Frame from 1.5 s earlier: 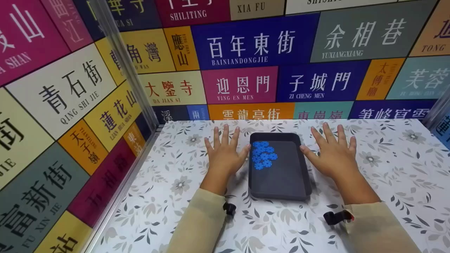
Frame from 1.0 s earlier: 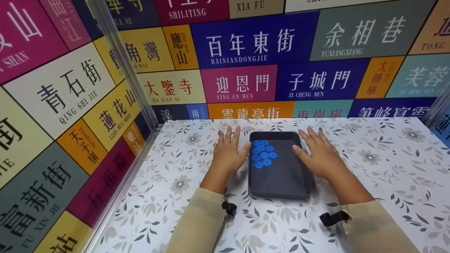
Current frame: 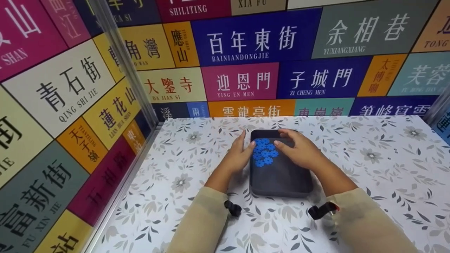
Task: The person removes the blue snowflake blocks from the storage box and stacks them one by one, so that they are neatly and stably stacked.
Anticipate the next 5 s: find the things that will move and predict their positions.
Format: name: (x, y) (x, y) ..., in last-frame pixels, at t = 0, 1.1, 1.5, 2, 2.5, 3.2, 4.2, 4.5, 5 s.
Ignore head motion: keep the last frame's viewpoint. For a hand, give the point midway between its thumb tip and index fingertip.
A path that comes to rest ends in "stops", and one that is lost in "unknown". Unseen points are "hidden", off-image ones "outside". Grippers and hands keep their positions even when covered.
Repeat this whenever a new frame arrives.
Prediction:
blue snowflake block: (274, 153) (274, 153) (274, 153) (274, 153) (274, 153) (274, 153) (270, 143) (286, 137) (311, 139)
left hand: (253, 132) (256, 145) stops
right hand: (281, 132) (278, 139) (279, 141) (279, 145) (278, 149) (278, 150) (275, 133) (291, 130) (316, 132)

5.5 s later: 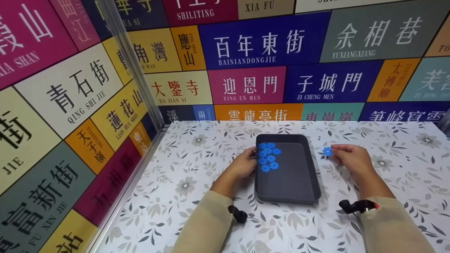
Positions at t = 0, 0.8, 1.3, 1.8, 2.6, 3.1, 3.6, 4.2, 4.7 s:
right hand: (334, 145) (335, 150) (336, 147) (332, 141) (305, 136) (292, 130) (286, 125) (282, 134) (279, 145)

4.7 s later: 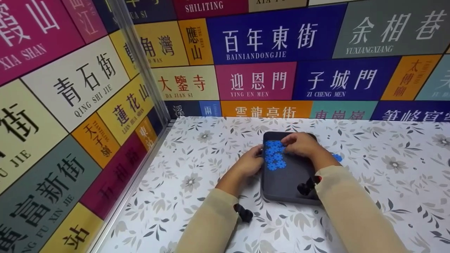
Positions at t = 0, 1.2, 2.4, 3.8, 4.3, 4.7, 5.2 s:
blue snowflake block: (281, 149) (282, 149) (290, 141) (337, 155) stops
right hand: (287, 143) (287, 146) (298, 132) (345, 146) stops

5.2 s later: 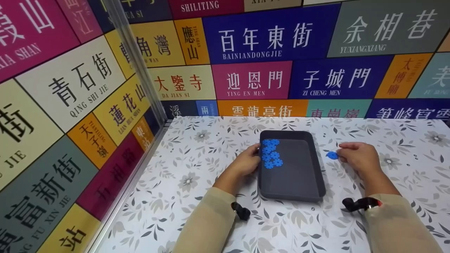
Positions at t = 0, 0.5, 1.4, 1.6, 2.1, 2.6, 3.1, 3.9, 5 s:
right hand: (341, 145) (326, 136) (299, 132) (292, 128) (279, 133) (280, 146) (281, 154) (282, 157) (281, 146)

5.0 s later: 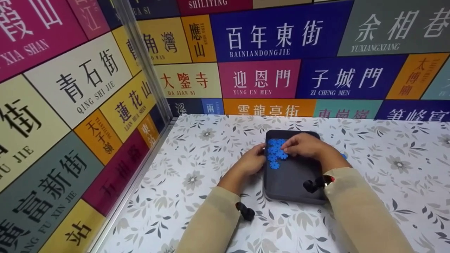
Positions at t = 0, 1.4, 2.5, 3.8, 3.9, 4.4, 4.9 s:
blue snowflake block: (282, 154) (341, 150) (341, 156) stops
right hand: (287, 146) (345, 144) (347, 148) (336, 141) (333, 140) (315, 140) (305, 133)

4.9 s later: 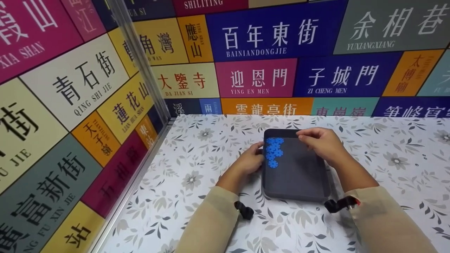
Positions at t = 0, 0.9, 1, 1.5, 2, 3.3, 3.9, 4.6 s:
blue snowflake block: (279, 153) (279, 153) (279, 153) (279, 153) (279, 153) (279, 152) (278, 149) (283, 131)
right hand: (303, 131) (286, 132) (285, 134) (283, 144) (282, 150) (284, 149) (284, 144) (290, 123)

